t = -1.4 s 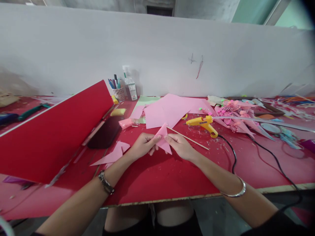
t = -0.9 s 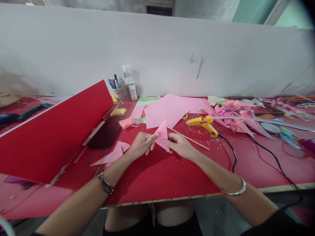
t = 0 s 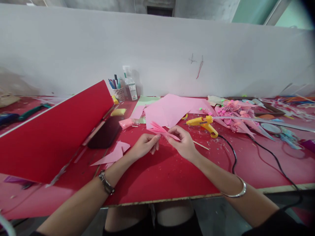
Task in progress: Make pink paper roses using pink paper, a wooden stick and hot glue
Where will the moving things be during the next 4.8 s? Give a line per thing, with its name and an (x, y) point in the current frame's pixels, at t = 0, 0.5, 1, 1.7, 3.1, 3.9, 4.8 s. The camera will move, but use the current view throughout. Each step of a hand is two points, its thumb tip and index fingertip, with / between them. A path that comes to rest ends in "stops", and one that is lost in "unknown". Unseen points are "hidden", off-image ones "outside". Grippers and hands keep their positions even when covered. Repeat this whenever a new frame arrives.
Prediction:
small folded pink paper: (161, 131) (159, 135) (159, 138) (158, 135) (159, 135) (163, 142) (166, 148)
left hand: (161, 135)/(159, 150) (160, 137)/(157, 144) (161, 135)/(160, 137) (156, 134)/(156, 144) (163, 141)/(161, 148) (166, 149)/(162, 156) (168, 152)/(162, 160)
right hand: (168, 137)/(169, 136) (168, 144)/(165, 140) (167, 145)/(161, 143) (166, 139)/(165, 140) (166, 138)/(166, 143) (164, 142)/(169, 148) (166, 136)/(167, 142)

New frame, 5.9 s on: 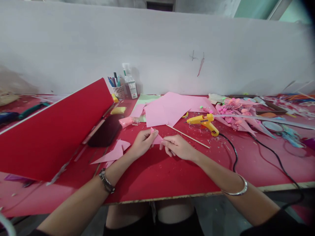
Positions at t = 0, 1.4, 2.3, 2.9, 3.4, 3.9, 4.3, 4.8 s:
small folded pink paper: (157, 138) (158, 131) (161, 128) (159, 132) (157, 131) (155, 133) (154, 132) (150, 130)
pink paper sheet: (156, 115) (156, 115) (156, 115) (156, 115) (156, 115) (153, 114) (155, 112) (156, 108)
left hand: (158, 131)/(155, 144) (160, 136)/(158, 147) (159, 131)/(158, 141) (158, 131)/(159, 129) (161, 137)/(158, 124) (154, 133)/(151, 123) (156, 137)/(152, 134) (153, 133)/(150, 128)
right hand: (163, 142)/(163, 151) (163, 140)/(164, 148) (164, 138)/(164, 146) (163, 140)/(160, 138) (164, 139)/(162, 130) (165, 127)/(158, 121) (158, 124)/(158, 119) (165, 118)/(164, 117)

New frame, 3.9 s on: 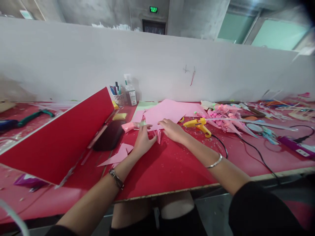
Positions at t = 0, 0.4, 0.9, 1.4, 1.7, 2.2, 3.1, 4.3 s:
pink paper sheet: (155, 119) (155, 117) (158, 114) (179, 153) (181, 154) (174, 153) (170, 153) (170, 152)
left hand: (156, 136)/(153, 127) (157, 140)/(154, 137) (154, 136)/(152, 132) (167, 148)/(171, 138) (174, 168)/(178, 146) (172, 170)/(172, 141) (173, 162)/(170, 140) (172, 171)/(167, 143)
right hand: (165, 130)/(159, 126) (158, 128)/(158, 124) (165, 122)/(164, 121) (191, 164)/(186, 164) (196, 166)/(190, 166) (175, 158)/(176, 159) (172, 148)/(172, 151) (169, 147)/(172, 150)

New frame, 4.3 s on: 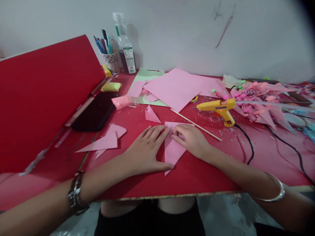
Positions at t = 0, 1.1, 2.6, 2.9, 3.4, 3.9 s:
left hand: (174, 167)/(171, 130) (171, 170)/(172, 141) (158, 180)/(168, 174) (172, 177)/(182, 160) (173, 164)/(176, 144) (171, 172)/(175, 145)
right hand: (172, 135)/(177, 139) (172, 135)/(177, 139) (172, 134)/(176, 138) (172, 134)/(175, 138) (172, 134)/(174, 137) (186, 173)/(173, 166)

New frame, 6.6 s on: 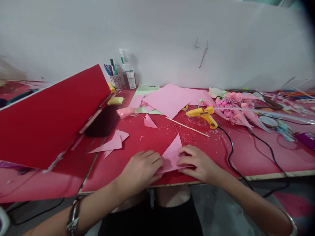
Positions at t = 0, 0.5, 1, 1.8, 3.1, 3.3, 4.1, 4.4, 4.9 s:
pink paper sheet: (173, 158) (171, 153) (172, 153) (170, 154) (170, 154) (168, 151) (182, 158) stops
left hand: (161, 171)/(161, 167) (163, 159)/(157, 160) (163, 168)/(175, 166) (142, 170)/(158, 166) (144, 168)/(158, 159) (156, 164)/(167, 156) (170, 155)/(172, 145) (169, 155)/(173, 146) (167, 155)/(173, 145)
right hand: (181, 169)/(178, 167) (176, 159)/(177, 158) (175, 158)/(177, 159) (178, 167)/(165, 166) (178, 160)/(169, 149) (181, 150)/(175, 155) (185, 143)/(180, 141) (185, 146)/(179, 144) (188, 149)/(185, 140)

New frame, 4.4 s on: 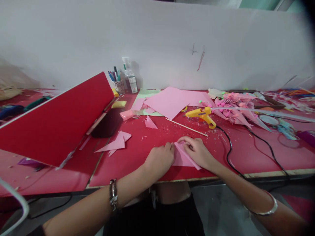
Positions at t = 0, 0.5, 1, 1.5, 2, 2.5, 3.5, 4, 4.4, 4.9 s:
pink paper sheet: (180, 157) (181, 159) (181, 159) (182, 159) (182, 158) (171, 156) (171, 157) (173, 153) (168, 150) (166, 163)
pink paper strip: (188, 155) (189, 151) (193, 150) (206, 150) (192, 136) (144, 102) (145, 97) stops
left hand: (169, 154)/(173, 146) (168, 154)/(173, 145) (167, 154)/(173, 144) (167, 154)/(174, 144) (185, 145)/(183, 148) (137, 106)/(137, 109) (160, 153)/(161, 135) (161, 161)/(163, 158) (160, 173)/(166, 156) (159, 182)/(164, 162)
right hand: (184, 145)/(178, 143) (186, 148)/(184, 140) (194, 150)/(188, 141) (207, 149)/(203, 141) (193, 137)/(191, 131) (179, 153)/(181, 133) (180, 159)/(175, 144) (180, 159)/(178, 138) (180, 153)/(176, 159) (181, 166)/(169, 159)

